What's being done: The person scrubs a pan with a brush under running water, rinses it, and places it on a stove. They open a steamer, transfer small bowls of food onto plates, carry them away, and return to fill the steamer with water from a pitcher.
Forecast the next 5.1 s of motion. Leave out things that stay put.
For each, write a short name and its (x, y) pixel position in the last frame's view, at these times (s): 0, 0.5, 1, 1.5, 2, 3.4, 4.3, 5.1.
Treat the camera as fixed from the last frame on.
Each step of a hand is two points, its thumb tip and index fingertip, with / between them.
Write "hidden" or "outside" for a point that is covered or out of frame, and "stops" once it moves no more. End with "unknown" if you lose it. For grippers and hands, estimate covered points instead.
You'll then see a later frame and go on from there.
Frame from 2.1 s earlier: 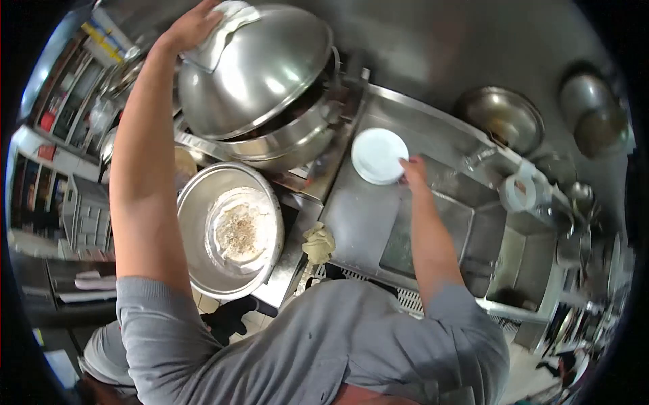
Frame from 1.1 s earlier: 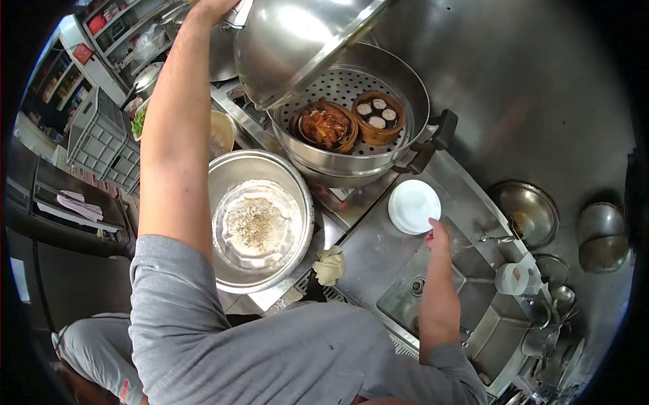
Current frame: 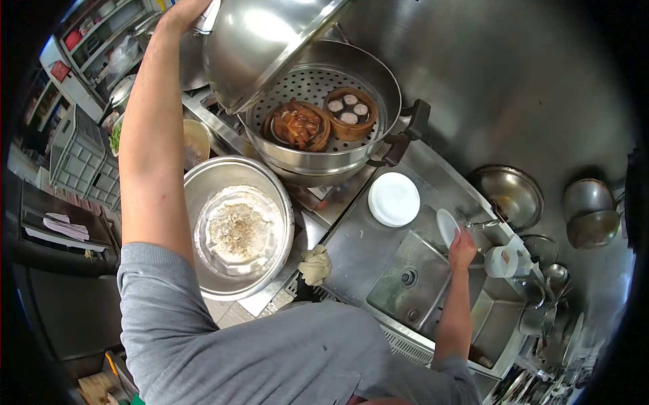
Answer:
domed steel steamer lid: (264, 47) (257, 47) (244, 22) (312, 83) (323, 87) (245, 52) (234, 56) (206, 49)
white towel: (209, 16) (207, 19) (261, 23) (308, 32) (334, 29) (176, 38) (181, 29) hidden
white plate: (448, 229) (366, 256) (359, 254) stops
bamboo basket of dumplings: (350, 112) (350, 112) (350, 112) hidden hidden (351, 114) (393, 61) (363, 252)
left hand: outside outside outside (312, 15)/outside (325, 20)/(320, 3) outside outside outside
right hand: (459, 229)/(463, 224) (387, 246)/(390, 243) (464, 226)/(461, 225) (425, 266)/(424, 265) (453, 301)/(447, 305) (309, 96)/(308, 99) (412, 44)/(410, 40) (428, 234)/(425, 235)

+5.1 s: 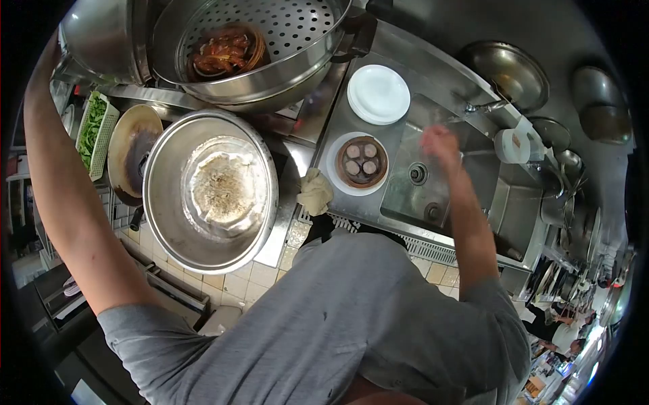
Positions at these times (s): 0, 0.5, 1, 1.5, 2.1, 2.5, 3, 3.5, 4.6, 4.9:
domed steel steamer lid: (103, 38) (102, 39) (117, 27) (144, 10) (135, 8) outside (256, 8) (228, 26) stops
bamboo basket of chicken feet: (228, 53) (228, 53) (228, 53) (231, 51) outside (479, 27) (384, 89) stops
right hand: (429, 126)/(426, 127) (472, 103)/(465, 103) unknown

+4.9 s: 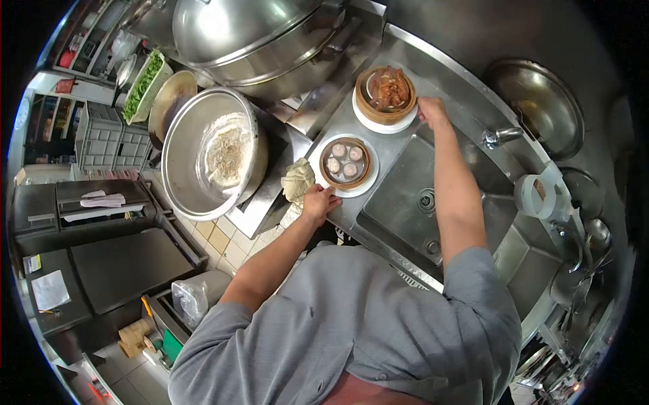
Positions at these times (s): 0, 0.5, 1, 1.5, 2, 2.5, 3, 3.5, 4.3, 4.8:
white plate: (347, 166) (344, 168) (324, 173) (361, 178) (471, 303) (502, 375) outside outside outside outside
white plate: (385, 104) (384, 107) (399, 122) (445, 231) (458, 377) outside outside outside outside outside
bamboo basket of dumplings: (346, 163) (345, 163) (323, 172) (361, 178) (476, 304) (505, 378) outside outside outside outside
bamboo basket of chicken feet: (385, 94) (385, 97) (400, 114) (454, 238) (460, 385) outside outside outside outside outside
left hand: (331, 186)/(328, 185) (331, 182)/(326, 168) (305, 187)/(302, 171) (338, 190)/(342, 170) (464, 315)/(474, 298) (505, 380)/(510, 374) outside outside outside outside
right hand: (418, 98)/(417, 101) (411, 109)/(411, 107) (415, 136)/(424, 128) (453, 258)/(466, 253) (446, 387)/(452, 387) outside outside outside outside outside

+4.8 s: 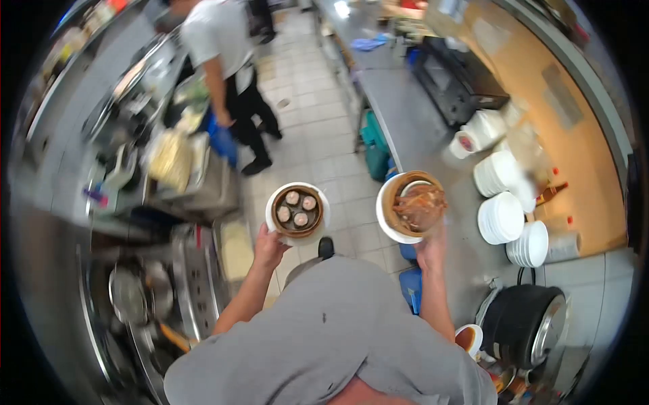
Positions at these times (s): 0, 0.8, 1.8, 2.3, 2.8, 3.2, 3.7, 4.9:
white plate: (298, 214) (375, 79) hidden hidden hidden hidden hidden hidden
white plate: (410, 210) (416, 98) hidden hidden hidden (397, 94) hidden hidden
bamboo basket of dumplings: (297, 211) (377, 76) hidden hidden hidden hidden hidden hidden
bamboo basket of chicken feet: (415, 204) (418, 91) hidden hidden hidden (401, 83) hidden hidden
translucent plastic pitcher: hidden hidden (154, 80) (154, 80) (165, 87) (161, 75) (129, 87) outside
left hand: (284, 227)/(281, 214) (368, 80)/(365, 78) (230, 283)/(231, 285) (270, 206)/(270, 210) (246, 183)/(247, 193) (315, 176)/(312, 183) (322, 263)/(326, 270) (350, 364)/(354, 362)
right hand: (427, 221)/(433, 210) (426, 116)/(431, 118) (235, 100)/(233, 102) (153, 65)/(156, 70) (156, 77)/(154, 78) (145, 71)/(145, 70) (110, 68)/(111, 76) unknown

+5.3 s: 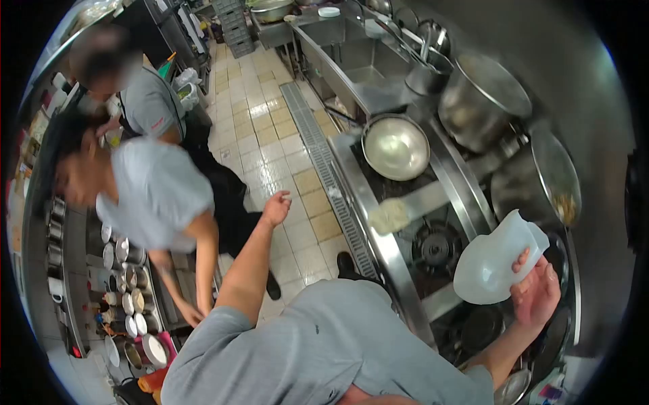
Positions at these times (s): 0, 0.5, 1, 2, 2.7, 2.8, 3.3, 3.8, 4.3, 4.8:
translucent plastic pitcher: (499, 260) (418, 94) (359, 53) outside outside outside outside outside (333, 48) (338, 50)
left hand: (289, 201)/(288, 195) (244, 189)/(245, 191) (253, 42)/(256, 44) outside outside outside outside outside outside (353, 14)/(358, 14)
right hand: (552, 261)/(531, 248) (418, 46)/(411, 50) (346, 19)/(348, 23) outside outside outside outside outside (330, 26)/(334, 29) (326, 36)/(331, 38)

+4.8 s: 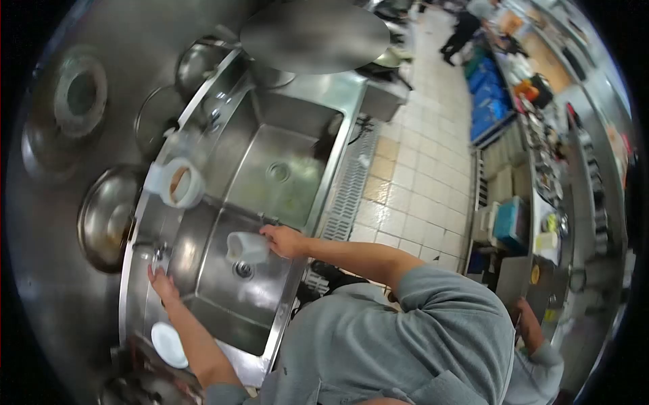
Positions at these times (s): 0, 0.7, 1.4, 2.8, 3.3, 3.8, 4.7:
translucent plastic pitcher: (248, 247) (247, 249) (247, 249) (227, 238) stops
left hand: (158, 266)/(151, 262) (145, 257)/(144, 250) (264, 335)/(253, 334) (220, 239)/(211, 237) (251, 274)/(235, 278) (351, 365)/(337, 368) (374, 384)/(363, 383)
right hand: (276, 239)/(271, 227) (419, 299)/(420, 300) (433, 265)/(433, 267) (445, 281)/(444, 282) (454, 240)/(456, 243) (455, 275)/(454, 277) (454, 257)/(456, 260)

